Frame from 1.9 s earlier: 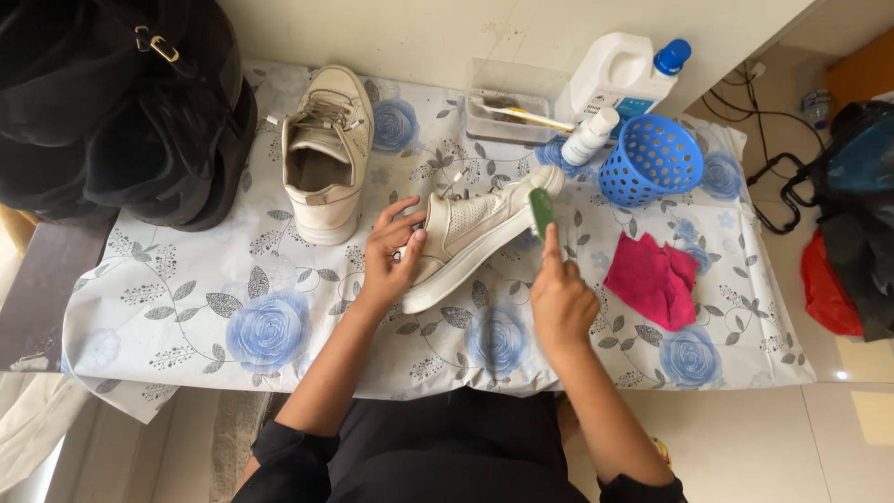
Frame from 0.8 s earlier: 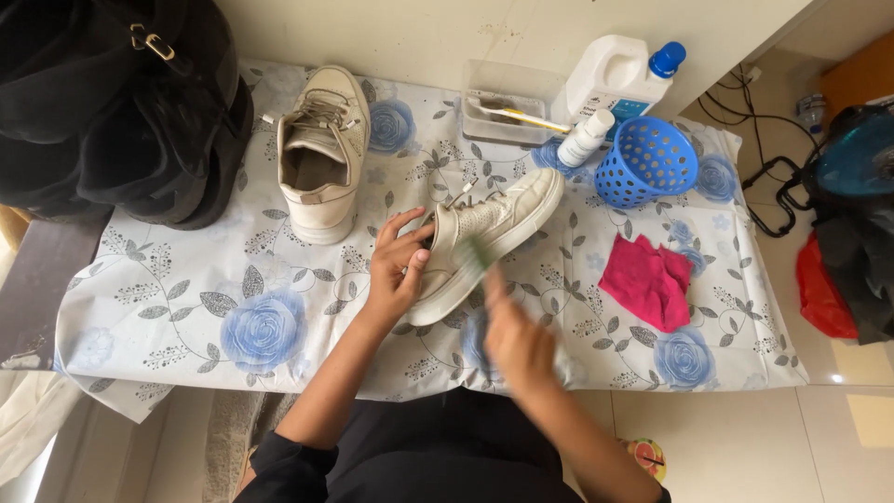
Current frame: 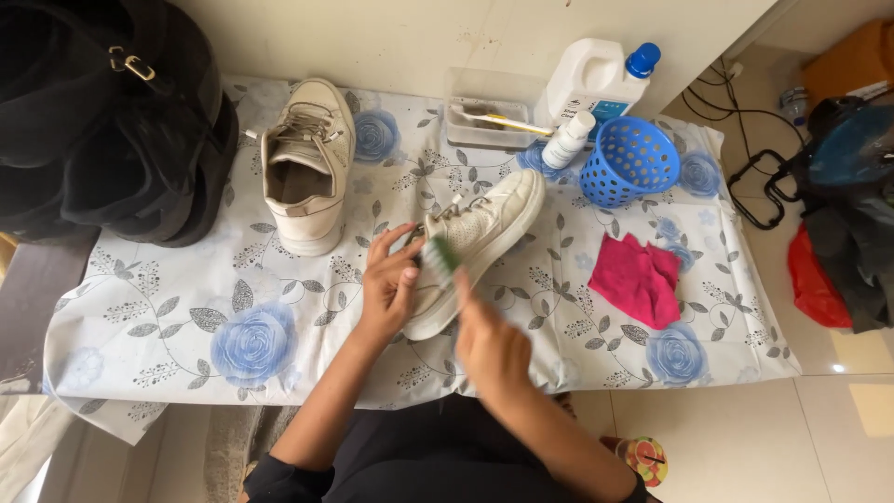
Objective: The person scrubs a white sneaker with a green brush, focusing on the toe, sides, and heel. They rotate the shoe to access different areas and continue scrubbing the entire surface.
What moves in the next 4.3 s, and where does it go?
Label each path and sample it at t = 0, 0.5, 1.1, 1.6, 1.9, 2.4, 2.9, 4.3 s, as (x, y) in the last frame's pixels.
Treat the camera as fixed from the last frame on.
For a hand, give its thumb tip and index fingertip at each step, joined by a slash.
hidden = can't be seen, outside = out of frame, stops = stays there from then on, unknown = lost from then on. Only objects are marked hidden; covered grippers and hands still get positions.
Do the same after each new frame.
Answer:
green scrubbing brush: (446, 261) (468, 266) (448, 294) (465, 242) (468, 245) (475, 255) (502, 215) (506, 107)
left hand: (415, 266)/(422, 288) (424, 243)/(401, 229) (427, 224)/(426, 243) (425, 246)/(423, 251) (450, 256)/(444, 263) (448, 257)/(442, 267) (414, 237)/(415, 246) (438, 317)/(433, 313)
right hand: (464, 312)/(457, 271) (481, 312)/(476, 275) (461, 341)/(457, 307) (492, 284)/(480, 248) (495, 290)/(478, 259) (509, 293)/(493, 262) (509, 255)/(516, 215) (522, 105)/(523, 101)

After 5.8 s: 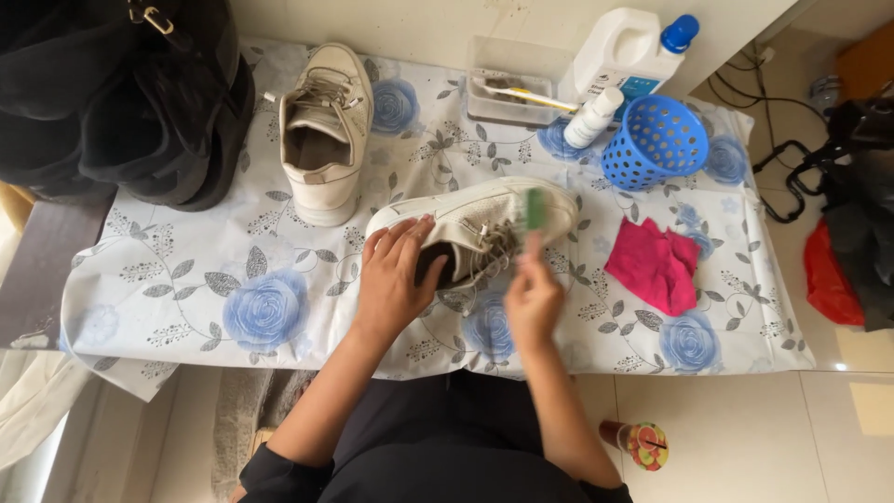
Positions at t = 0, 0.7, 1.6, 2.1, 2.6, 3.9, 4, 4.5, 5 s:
white sneaker: (471, 231) (474, 231) (491, 237) (473, 237) (457, 226) (457, 221) (452, 224) (453, 226) (461, 228)
green scrubbing brush: (532, 217) (573, 207) (482, 239) (511, 206) (528, 191) (429, 221) (467, 199) (557, 176) (575, 213)
left hand: (444, 254)/(432, 228) (425, 258)/(444, 244) (442, 249)/(433, 225) (429, 240)/(421, 228) (412, 219)/(400, 227) (417, 236)/(412, 224) (419, 237)/(413, 224) (407, 203)/(407, 211) (497, 239)/(473, 206)
right hand: (521, 264)/(521, 241) (566, 259)/(571, 227) (486, 294)/(476, 286) (512, 257)/(504, 240) (528, 239)/(527, 203) (451, 259)/(443, 242) (485, 236)/(484, 212) (569, 205)/(568, 190) (579, 242)/(584, 223)

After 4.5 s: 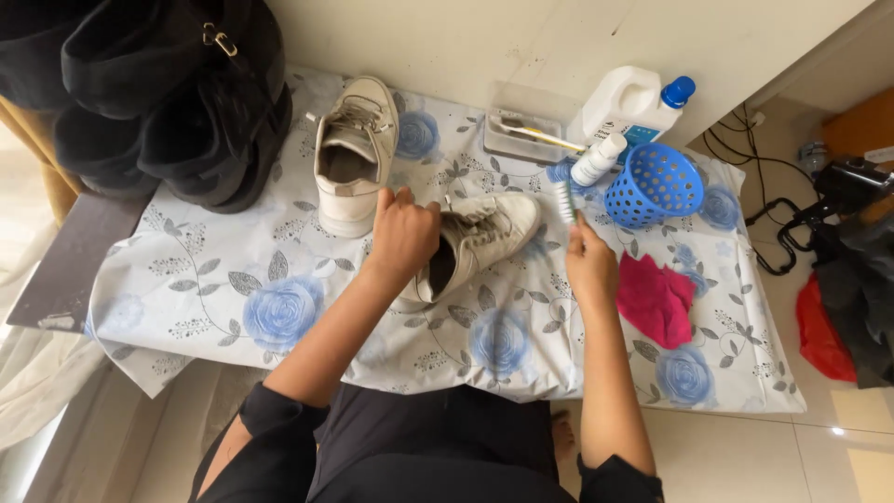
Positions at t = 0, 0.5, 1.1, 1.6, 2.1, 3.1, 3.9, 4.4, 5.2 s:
white sneaker: (468, 242) (479, 242) (490, 243) (482, 265) (498, 290) (484, 291) (472, 242) (478, 241) (473, 231)
green scrubbing brush: (567, 204) (581, 240) (588, 253) (592, 235) (564, 175) (564, 184) (481, 247) (549, 213) (510, 114)
left hand: (428, 217)/(426, 225) (511, 254)/(491, 223) (499, 244)/(497, 238) (525, 207)/(497, 202) (491, 342)/(463, 279) (498, 331)/(501, 272) (448, 285)/(446, 248) (442, 292)/(453, 253) (434, 273)/(455, 250)
right hand: (577, 230)/(576, 218) (584, 267)/(589, 250) (590, 289)/(599, 267) (594, 265)/(601, 246) (565, 202)/(573, 181) (572, 209)/(575, 190) (506, 295)/(490, 263) (549, 256)/(548, 229) (522, 117)/(522, 110)

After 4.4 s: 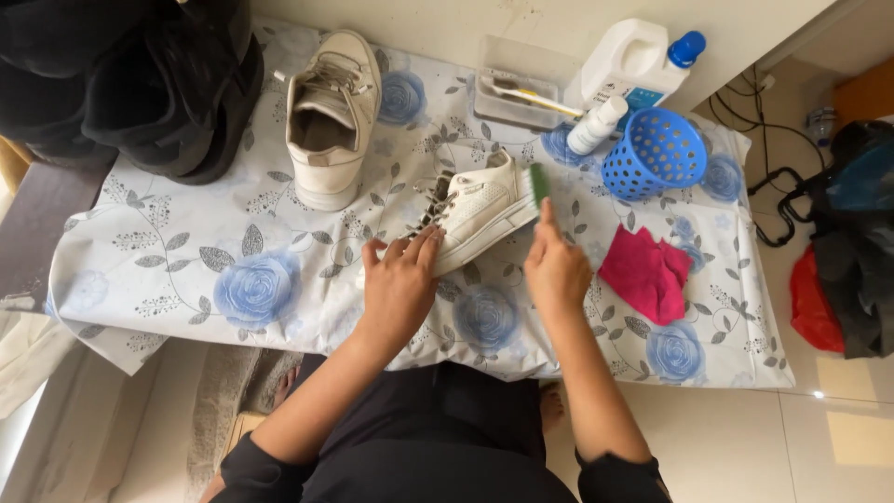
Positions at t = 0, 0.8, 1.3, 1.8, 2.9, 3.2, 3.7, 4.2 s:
green scrubbing brush: (539, 190) (502, 80) (483, 215) (532, 197) (509, 196) (518, 208) (446, 247) (541, 198)
left hand: (425, 275)/(436, 234) (416, 256)/(438, 231) (426, 260)/(433, 221) (427, 269)/(438, 230) (427, 281)/(446, 251) (426, 284)/(446, 255) (425, 260)/(421, 231) (429, 264)/(428, 233)
right hand: (538, 237)/(539, 208) (515, 83)/(515, 75) (503, 251)/(493, 232) (537, 241)/(539, 212) (515, 238)/(514, 211) (526, 243)/(527, 225) (464, 293)/(458, 258) (539, 245)/(550, 212)

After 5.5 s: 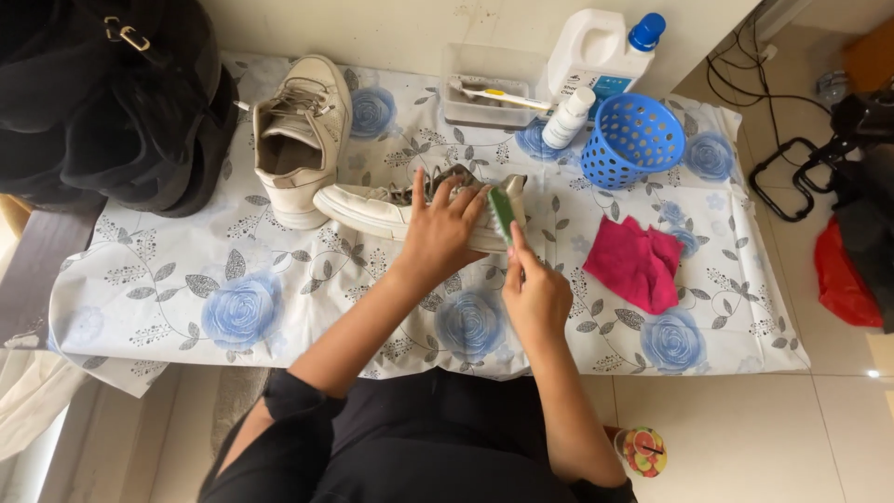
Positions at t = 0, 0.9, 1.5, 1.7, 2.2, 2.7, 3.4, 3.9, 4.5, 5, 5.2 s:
white sneaker: (416, 212) (416, 228) (413, 240) (408, 239) (409, 243) (406, 243) (409, 244) (402, 242) stops
green scrubbing brush: (503, 218) (509, 229) (497, 273) (512, 224) (480, 269) (483, 264) (510, 228) (516, 264) (475, 234) (486, 234) (510, 281)
left hand: (480, 257)/(488, 189) (464, 273)/(476, 241) (477, 269)/(472, 265) (474, 275)/(470, 274) (464, 285)/(459, 279) (460, 287)/(452, 286) (491, 241)/(488, 242) (471, 247)/(461, 250) (471, 264)/(457, 268) stops
right hand: (515, 258)/(513, 226) (513, 272)/(521, 243) (502, 319)/(505, 283) (506, 270)/(518, 235) (479, 330)/(484, 284) (488, 318)/(490, 272) (515, 267)/(518, 238) (520, 313)/(520, 278) (489, 266)/(483, 234) (506, 260)/(494, 238) (525, 315)/(518, 287)

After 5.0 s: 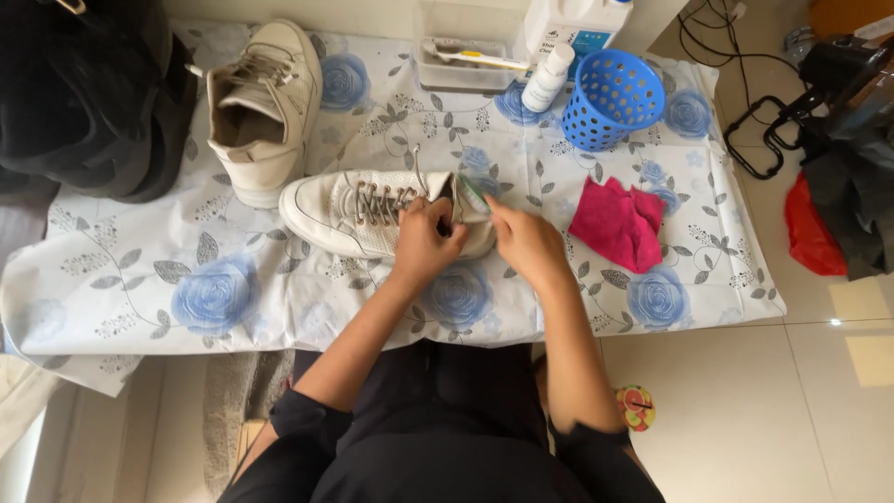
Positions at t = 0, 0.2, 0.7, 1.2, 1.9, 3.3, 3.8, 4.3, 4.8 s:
white sneaker: (384, 214) (383, 212) (383, 213) (383, 216) (393, 221) (414, 188) (401, 177) (387, 182) (396, 186)
green scrubbing brush: (475, 194) (502, 241) (496, 221) (499, 211) (497, 265) (487, 53) (440, 32) (415, 169) (464, 194)
left hand: (457, 229)/(448, 233) (458, 231)/(446, 234) (459, 232)/(447, 236) (461, 233)/(449, 237) (366, 265)/(372, 226) (349, 167)/(352, 125) (356, 220)/(340, 198) (342, 220)/(319, 189) (342, 226)/(324, 199)
right hand: (497, 220)/(483, 199) (520, 274)/(510, 248) (507, 250)/(506, 230) (506, 236)/(507, 220) (508, 297)/(510, 271) (507, 77)/(504, 58) (455, 33)/(452, 31) (440, 196)/(442, 205) (477, 243)/(476, 233)

